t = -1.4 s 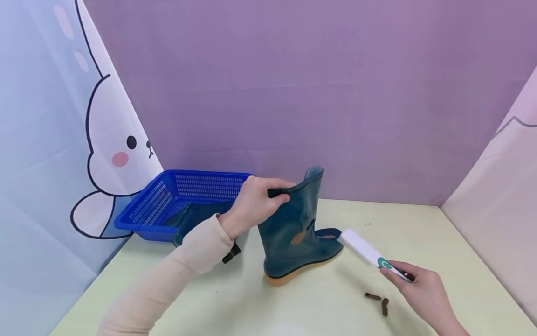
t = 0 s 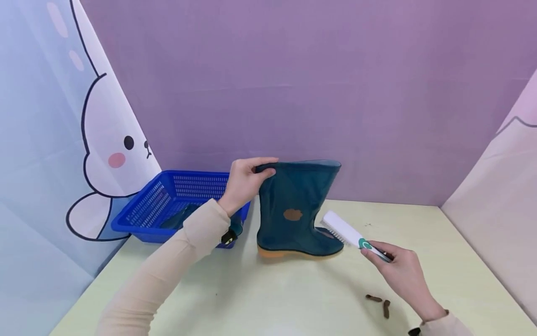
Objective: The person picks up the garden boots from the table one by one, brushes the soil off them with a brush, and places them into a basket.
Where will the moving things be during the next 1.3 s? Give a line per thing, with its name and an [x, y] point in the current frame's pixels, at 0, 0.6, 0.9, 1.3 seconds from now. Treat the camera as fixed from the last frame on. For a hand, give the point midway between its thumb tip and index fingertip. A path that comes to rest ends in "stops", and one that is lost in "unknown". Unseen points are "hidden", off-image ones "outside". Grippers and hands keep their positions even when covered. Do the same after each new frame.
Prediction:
dark teal rubber boot: [294, 215] [288, 220] [285, 220] [283, 219]
white brush with green handle: [353, 236] [348, 243] [341, 244] [336, 234]
left hand: [275, 166] [265, 178] [258, 184] [256, 183]
right hand: [363, 248] [357, 253] [350, 253] [345, 247]

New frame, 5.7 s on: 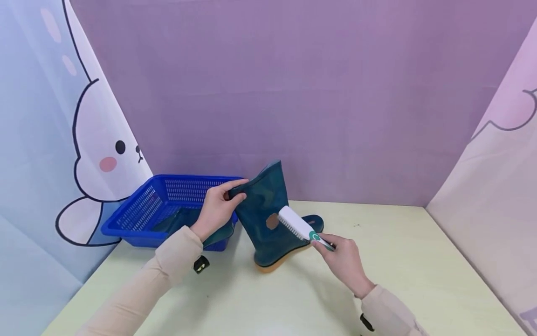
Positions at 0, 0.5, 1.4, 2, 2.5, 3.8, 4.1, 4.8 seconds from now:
white brush with green handle: [304, 229] [286, 223] [291, 230] [293, 231] [295, 236] [292, 228] [294, 231] [298, 234]
right hand: [311, 241] [294, 236] [299, 242] [302, 242] [304, 246] [301, 240] [304, 241] [308, 245]

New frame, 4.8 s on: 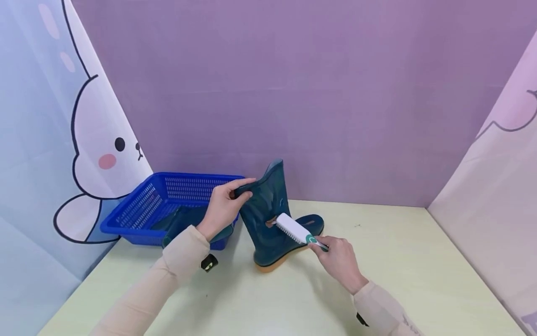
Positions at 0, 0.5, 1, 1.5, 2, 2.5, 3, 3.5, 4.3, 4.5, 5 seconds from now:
white brush with green handle: [300, 232] [306, 235] [300, 230] [298, 231] [300, 233] [301, 240] [308, 241] [299, 230] [301, 235] [304, 239] [316, 241]
brown clump of soil: [271, 222] [275, 225] [275, 227] [272, 224] [271, 223] [272, 224] [276, 223] [273, 225] [274, 228] [277, 232] [288, 238]
right hand: [311, 243] [315, 245] [309, 241] [308, 241] [309, 243] [311, 249] [317, 251] [309, 240] [310, 247] [314, 249] [326, 251]

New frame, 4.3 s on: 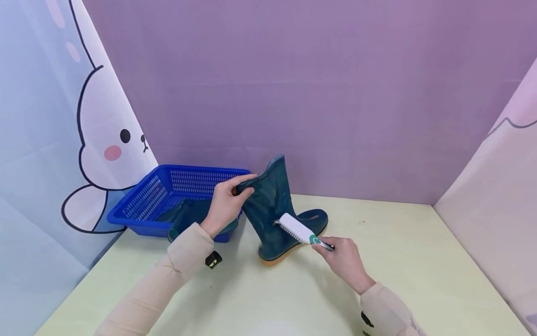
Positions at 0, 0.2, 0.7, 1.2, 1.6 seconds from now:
white brush with green handle: [305, 232] [308, 236] [320, 238] [330, 234] [339, 230]
brown clump of soil: [278, 224] [281, 228] [292, 235] [283, 268] [283, 268]
left hand: [253, 183] [254, 182] [251, 181] [252, 181] [266, 168]
right hand: [314, 244] [317, 246] [330, 249] [340, 245] [348, 242]

